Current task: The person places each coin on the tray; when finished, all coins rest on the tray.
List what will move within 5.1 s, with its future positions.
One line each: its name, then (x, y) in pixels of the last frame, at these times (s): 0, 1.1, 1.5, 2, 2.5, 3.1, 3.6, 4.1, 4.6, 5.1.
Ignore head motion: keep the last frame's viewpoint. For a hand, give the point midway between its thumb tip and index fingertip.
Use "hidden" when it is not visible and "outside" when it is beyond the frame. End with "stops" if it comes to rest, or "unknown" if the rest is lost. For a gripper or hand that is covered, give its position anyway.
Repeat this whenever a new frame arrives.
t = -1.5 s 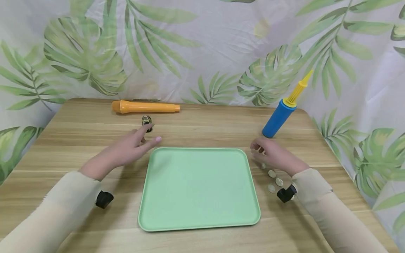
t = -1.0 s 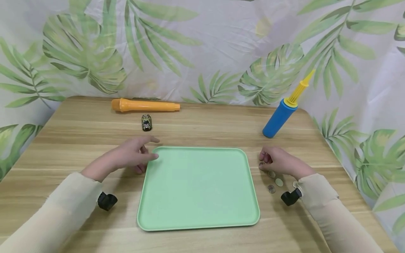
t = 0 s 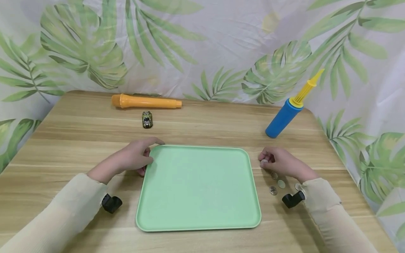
silver coin: (264, 163) (199, 147) (176, 150) (165, 150) (164, 151) (165, 153) stops
right hand: (251, 162) (191, 147) (170, 151) (159, 149) (158, 151) (159, 152) (166, 153) (218, 150) (266, 156) (270, 159)

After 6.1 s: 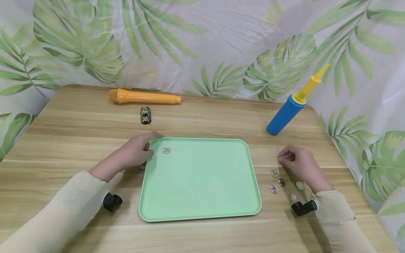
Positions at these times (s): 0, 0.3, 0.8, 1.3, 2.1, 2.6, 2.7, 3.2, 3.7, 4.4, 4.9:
silver coin: (280, 158) (267, 147) (226, 146) (198, 147) (182, 148) stops
right hand: (270, 157) (258, 147) (218, 145) (192, 147) (175, 149) (175, 149) (175, 149) (179, 148) (205, 151) (269, 146) (271, 146)

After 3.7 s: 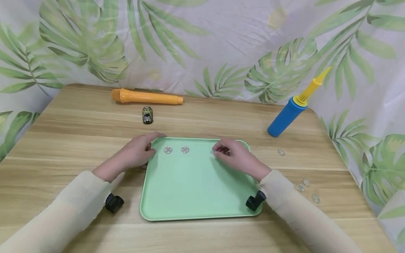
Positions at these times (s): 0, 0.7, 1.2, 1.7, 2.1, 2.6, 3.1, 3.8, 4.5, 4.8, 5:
silver coin: (281, 152) (281, 152) (281, 152) (281, 152) (281, 152) (281, 150) (281, 152) (259, 145) (214, 148) (204, 149) (202, 149)
right hand: (207, 152) (270, 147) (272, 148) (271, 145) (271, 147) (271, 149) (271, 152) (251, 145) (206, 148) (197, 149) (194, 149)

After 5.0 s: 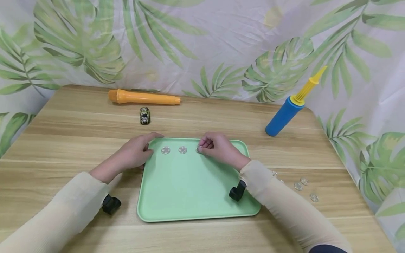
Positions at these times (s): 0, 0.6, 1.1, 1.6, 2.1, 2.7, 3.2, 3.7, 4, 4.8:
silver coin: (274, 174) (274, 174) (274, 174) (274, 174) (274, 174) (274, 174) (274, 172) (274, 172) (274, 173) (266, 160)
right hand: (192, 149) (190, 150) (190, 149) (201, 149) (234, 152) (261, 170) (263, 171) (262, 171) (262, 171) (257, 159)

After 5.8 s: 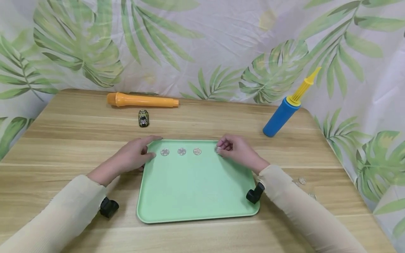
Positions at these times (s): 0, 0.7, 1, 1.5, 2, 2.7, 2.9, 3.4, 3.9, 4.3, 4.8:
silver coin: (270, 189) (270, 189) (270, 189) (270, 189) (270, 189) (270, 189) (270, 189) (270, 189) (269, 188) (263, 171) (243, 156)
right hand: (210, 149) (206, 150) (206, 149) (206, 150) (218, 150) (255, 179) (256, 186) (256, 188) (257, 187) (253, 171) (235, 155)

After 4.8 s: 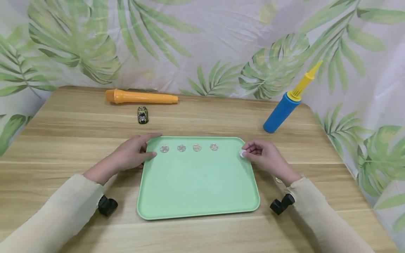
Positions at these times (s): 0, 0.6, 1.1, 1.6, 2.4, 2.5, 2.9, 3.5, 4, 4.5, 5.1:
silver coin: (243, 153) (230, 147) stops
silver coin: hidden hidden hidden hidden hidden hidden hidden (278, 177) (274, 172) (243, 158) (188, 160)
right hand: (235, 152) (222, 147) (221, 147) (222, 144) (261, 171) (264, 174) (264, 176) (265, 174) (261, 171) (234, 157) (181, 160)

